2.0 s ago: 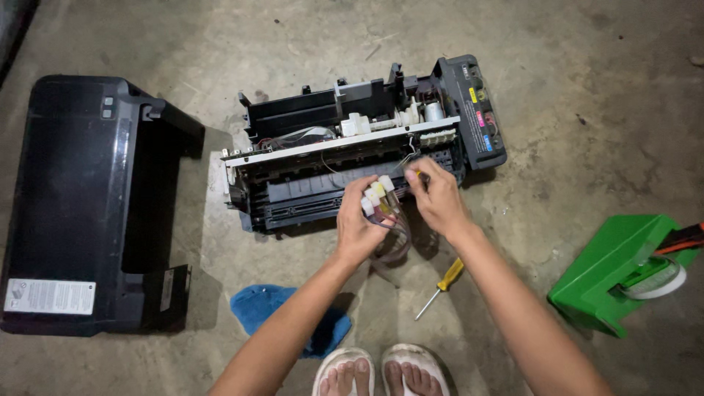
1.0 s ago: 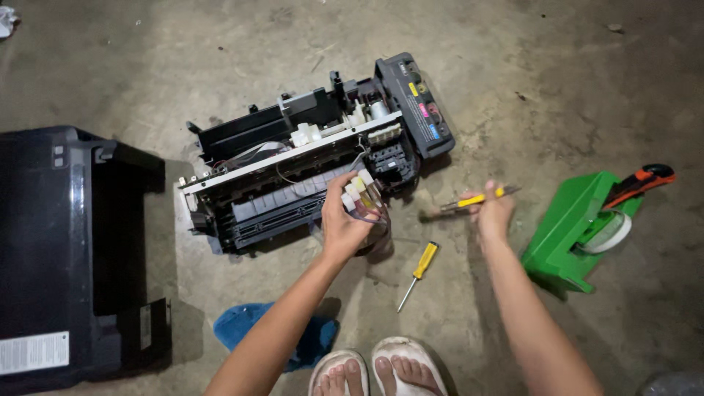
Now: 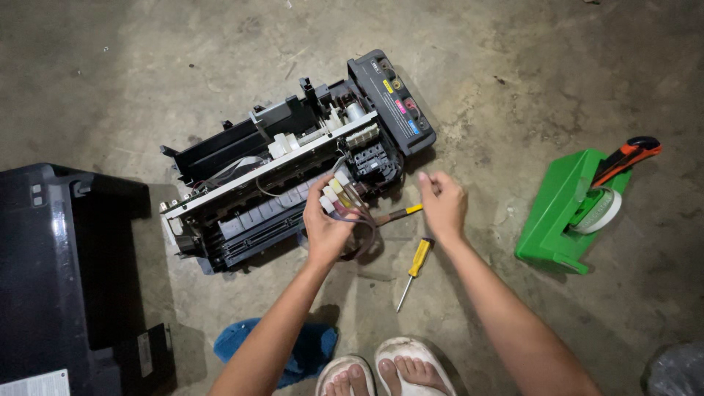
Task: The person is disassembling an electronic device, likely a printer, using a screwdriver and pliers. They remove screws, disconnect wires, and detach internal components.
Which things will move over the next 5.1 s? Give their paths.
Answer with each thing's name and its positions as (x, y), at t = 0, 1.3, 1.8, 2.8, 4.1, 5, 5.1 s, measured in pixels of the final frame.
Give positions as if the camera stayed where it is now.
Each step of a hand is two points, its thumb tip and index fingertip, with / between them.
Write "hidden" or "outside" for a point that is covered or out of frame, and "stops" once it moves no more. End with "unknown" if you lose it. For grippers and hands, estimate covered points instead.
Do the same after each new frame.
bunch of ink cartridges with tubes: (340, 199) (335, 195) (332, 194) (335, 196) (346, 182) stops
left hand: (354, 206)/(335, 176) (349, 205)/(325, 173) (350, 203)/(323, 173) (350, 206)/(326, 173) (359, 190)/(333, 157) stops
right hand: (422, 175)/(428, 186) (378, 152)/(375, 149) (380, 158)/(383, 159) (390, 151)/(398, 130) (378, 176)/(350, 150) (374, 139)/(373, 135) (377, 141)/(377, 135)

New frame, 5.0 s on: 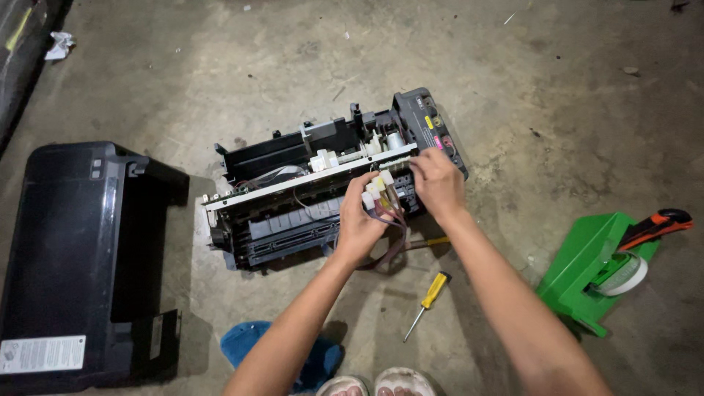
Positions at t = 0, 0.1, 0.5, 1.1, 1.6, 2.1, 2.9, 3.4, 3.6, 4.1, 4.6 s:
bunch of ink cartridges with tubes: (382, 197) (381, 195) (373, 196) (369, 198) (371, 199) (376, 197) (373, 198) (350, 200) (341, 203) (346, 198) (348, 199)
black print head carriage: (404, 187) (404, 187) (402, 186) (403, 185) (402, 185) (402, 184) (396, 188) (379, 192) (375, 191) stops
left hand: (395, 207)/(376, 173) (397, 208)/(374, 174) (388, 206)/(367, 174) (384, 211)/(363, 180) (384, 213)/(365, 180) (391, 213)/(371, 179) (382, 214)/(368, 179) (363, 214)/(342, 182) (357, 215)/(335, 184) (364, 213)/(340, 182) (367, 212)/(342, 183)
right hand: (413, 164)/(413, 160) (416, 167)/(418, 160) (414, 165)/(419, 156) (415, 164)/(415, 157) (412, 164)/(415, 155) (411, 167)/(410, 154) (407, 169)/(410, 156) (389, 173)/(398, 161) (390, 172)/(397, 167) (378, 173)/(384, 170) (379, 168)/(385, 169)

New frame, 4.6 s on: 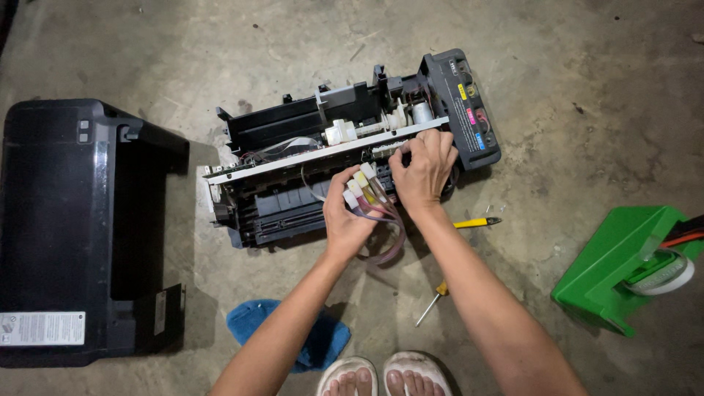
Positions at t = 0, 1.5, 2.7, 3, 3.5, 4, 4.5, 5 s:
bunch of ink cartridges with tubes: (365, 190) (412, 246) (407, 241) (393, 241) stops
left hand: (384, 202)/(357, 168) (417, 268)/(400, 216) (399, 220)/(383, 182) (404, 210)/(378, 165) (403, 201)/(364, 162) (404, 210)/(370, 161) (411, 204)/(367, 161) (410, 205)/(369, 160)
right hand: (399, 150)/(405, 152) (397, 266)/(420, 232) (411, 235)/(417, 232) (430, 181)/(427, 166) (398, 167)/(406, 149) (395, 174)/(412, 146) (403, 176)/(405, 146) (419, 162)/(422, 148)

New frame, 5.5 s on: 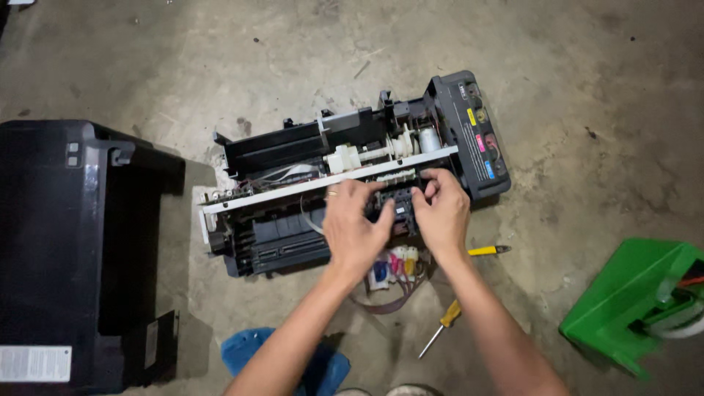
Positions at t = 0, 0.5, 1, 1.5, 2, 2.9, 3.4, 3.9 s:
left hand: (389, 205)/(380, 189) (383, 196)/(367, 179) (380, 193)/(366, 177) (388, 187)/(389, 177) (397, 185)/(393, 178) (392, 189)/(391, 179) stops
right hand: (416, 190)/(425, 175) (410, 185)/(423, 182) (410, 186)/(425, 182) (409, 184)/(423, 176) (406, 184)/(421, 172) (409, 197)/(406, 191) (409, 173)/(402, 181) (408, 165)/(406, 183)

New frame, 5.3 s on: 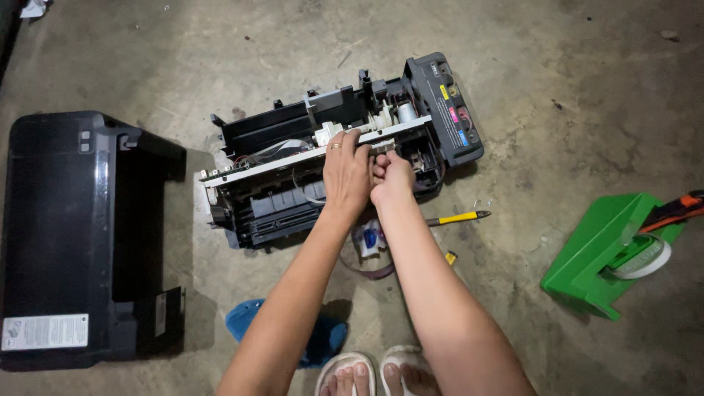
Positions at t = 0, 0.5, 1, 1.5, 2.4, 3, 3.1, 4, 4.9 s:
left hand: (369, 158)/(366, 146) (365, 163)/(365, 148) (367, 164)/(367, 150) (368, 164)/(366, 150) (363, 173)/(347, 152) (362, 180)/(352, 148) (363, 180)/(354, 149) (366, 182)/(357, 150) (369, 180)/(365, 146)
right hand: (390, 148)/(386, 159) (390, 139)/(382, 147) (391, 137)/(380, 144) (393, 137)/(377, 142) (374, 156)/(378, 150) (370, 152)/(376, 155) (370, 151)/(377, 155) (366, 119)/(372, 120) (385, 153)/(383, 137)

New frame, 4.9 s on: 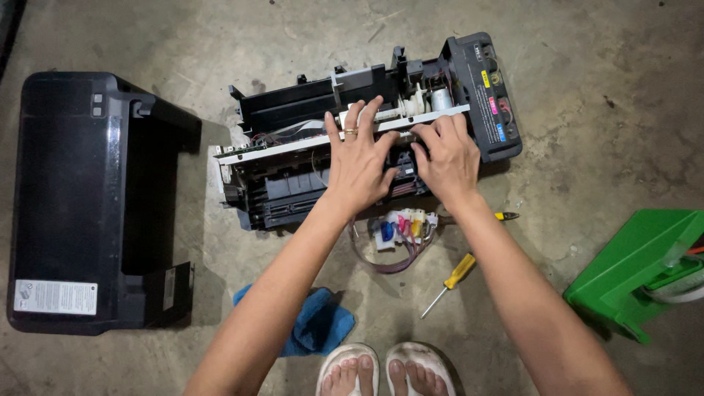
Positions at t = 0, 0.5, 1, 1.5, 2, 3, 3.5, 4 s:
left hand: (395, 175)/(394, 137) (387, 163)/(393, 136) (402, 177)/(404, 144) (383, 173)/(386, 150) stops
right hand: (415, 146)/(415, 130) (419, 145)/(416, 131) (428, 167)/(414, 157) (413, 158)/(407, 146) (406, 153)/(413, 156) (424, 158)/(449, 141) (420, 143)/(435, 131) (420, 142)/(435, 136)

